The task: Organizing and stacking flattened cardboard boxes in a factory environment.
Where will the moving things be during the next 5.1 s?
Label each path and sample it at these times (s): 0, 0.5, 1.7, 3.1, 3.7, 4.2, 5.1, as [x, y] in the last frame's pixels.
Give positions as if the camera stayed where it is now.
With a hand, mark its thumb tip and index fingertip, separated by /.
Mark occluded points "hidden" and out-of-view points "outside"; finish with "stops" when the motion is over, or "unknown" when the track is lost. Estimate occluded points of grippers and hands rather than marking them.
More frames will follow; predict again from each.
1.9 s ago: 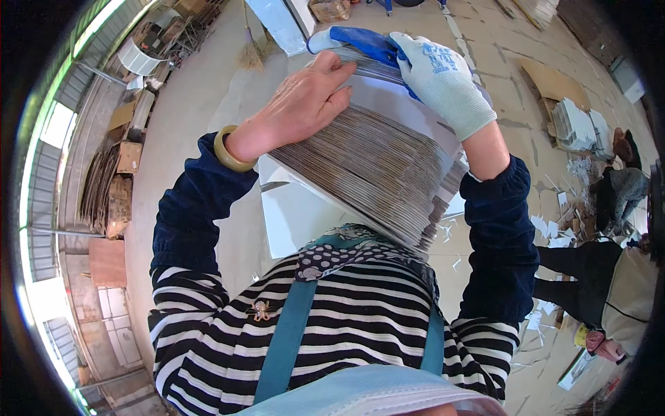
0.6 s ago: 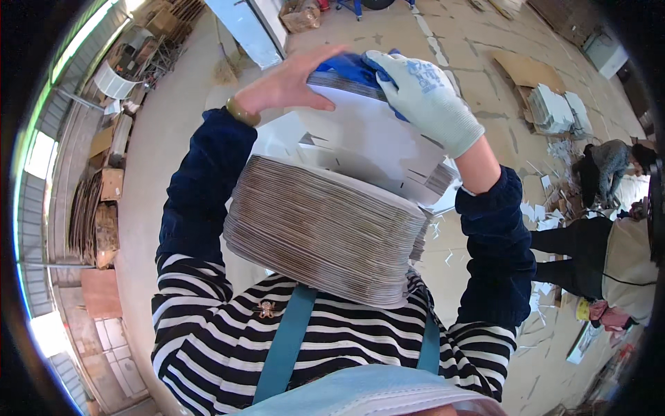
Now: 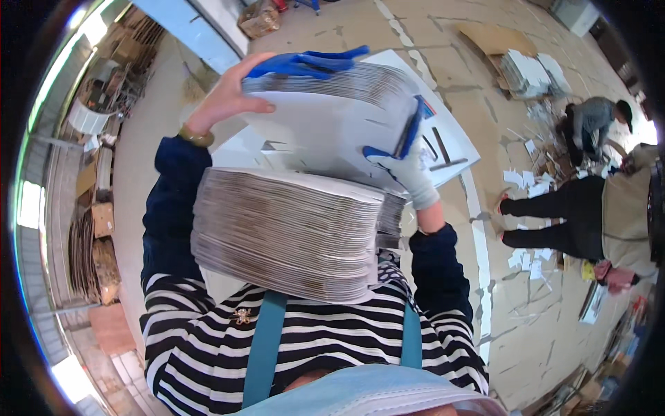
blue and white work glove: [301, 64] [247, 60] [261, 149] hidden hidden hidden [263, 148]
smaller stack of flat white cardboard boxes: [335, 120] [329, 115] [386, 109] [356, 117] stops
thick stack of flat white cardboard boxes: [291, 234] [291, 234] [293, 225] [268, 187] [251, 175] [254, 189] [262, 221]
left hand: [270, 107]/[279, 58] [223, 80]/[223, 61] [226, 134]/[274, 129] [184, 205]/[206, 174] [195, 179]/[216, 160] [195, 180]/[215, 166] [217, 161]/[232, 160]
right hand: [366, 157]/[420, 98] [359, 156]/[389, 114] [428, 96]/[433, 92] [356, 160]/[347, 148] [306, 162]/[321, 120] [320, 138]/[312, 131] [286, 121]/[282, 121]

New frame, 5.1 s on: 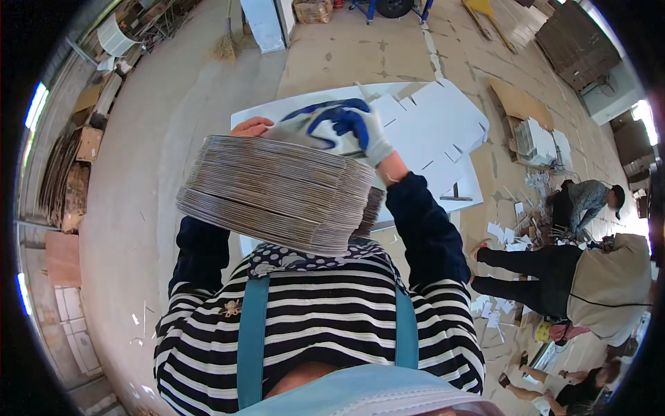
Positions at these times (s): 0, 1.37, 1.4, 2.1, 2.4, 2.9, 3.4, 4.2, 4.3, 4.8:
blue and white work glove: [310, 123] [381, 162] stops
thick stack of flat white cardboard boxes: [279, 192] [282, 144] [281, 144] [280, 145] [279, 145] [278, 147] [278, 147] [277, 149] stops
left hand: [254, 118]/[266, 123] [278, 180]/[247, 132] [276, 183]/[244, 136] [286, 184]/[251, 128] [286, 184]/[250, 130] [255, 183]/[237, 154] [263, 166]/[245, 134] [254, 157]/[240, 130] [258, 153]/[247, 126] [252, 157]/[243, 130]
right hand: [341, 107]/[335, 106] [321, 141]/[307, 75] [320, 141]/[306, 74] [316, 139]/[307, 73] [314, 141]/[307, 73] [318, 135]/[309, 71] [310, 138]/[307, 72] [304, 133]/[305, 75] [306, 131]/[305, 75] [304, 126]/[304, 75]

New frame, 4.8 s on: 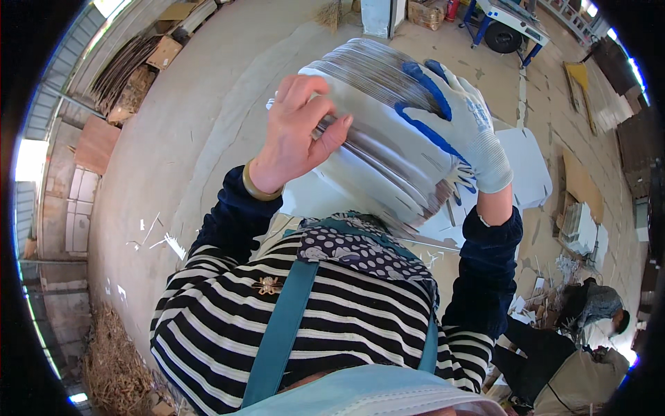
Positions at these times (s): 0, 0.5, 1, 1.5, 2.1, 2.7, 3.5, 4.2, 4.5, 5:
left hand: [349, 117]/[350, 89] [349, 118]/[352, 96] [353, 117]/[356, 98] [356, 116]/[360, 95] [358, 115]/[361, 95] [353, 120]/[353, 99] [357, 108]/[363, 87] [360, 110]/[362, 90] [357, 109]/[364, 87] [359, 103]/[368, 83]
right hand: [404, 113]/[419, 67] [408, 110]/[420, 68] [408, 109]/[418, 68] [410, 107]/[419, 68] stops

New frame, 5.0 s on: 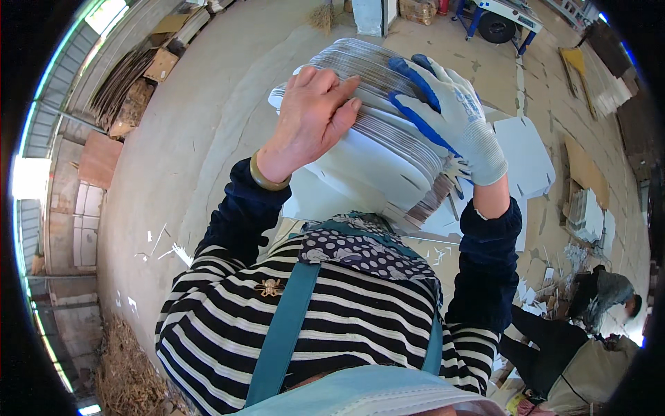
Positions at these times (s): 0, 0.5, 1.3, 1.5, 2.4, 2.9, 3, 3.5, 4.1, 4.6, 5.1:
left hand: [349, 102]/[357, 81] [348, 105]/[355, 86] [342, 108]/[350, 87] [340, 111]/[344, 86] [344, 111]/[355, 89] [341, 116]/[351, 90] [340, 116]/[352, 89] [340, 120]/[349, 86] [336, 124]/[353, 89] [330, 123]/[346, 89] [344, 118]/[353, 82]
right hand: [402, 98]/[406, 62] [403, 96]/[406, 62] [403, 95]/[406, 60] [402, 96]/[405, 61] [402, 95]/[403, 63] [402, 99]/[403, 67] [400, 100]/[399, 68] [402, 104]/[402, 66] [398, 113]/[399, 64] [398, 106]/[402, 61] [401, 98]/[405, 63]

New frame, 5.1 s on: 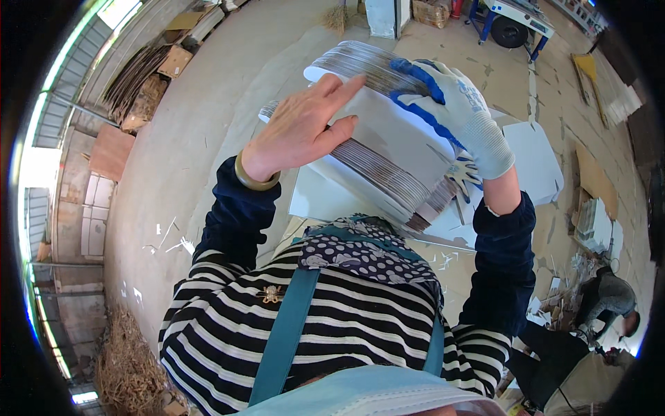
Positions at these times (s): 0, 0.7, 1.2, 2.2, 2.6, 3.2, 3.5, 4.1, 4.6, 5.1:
left hand: [348, 118]/[358, 83] [345, 124]/[357, 87] [357, 120]/[356, 86] [353, 122]/[356, 85] [349, 125]/[354, 82] [348, 133]/[351, 94] [342, 131]/[349, 93] [358, 124]/[359, 91] stops
right hand: [405, 99]/[411, 64] [404, 103]/[409, 63] [405, 103]/[407, 65] [408, 96]/[408, 64] [396, 118]/[392, 74] [402, 113]/[396, 70] [404, 109]/[397, 66] [404, 103]/[398, 67] [405, 98]/[399, 65] [404, 95]/[397, 65]

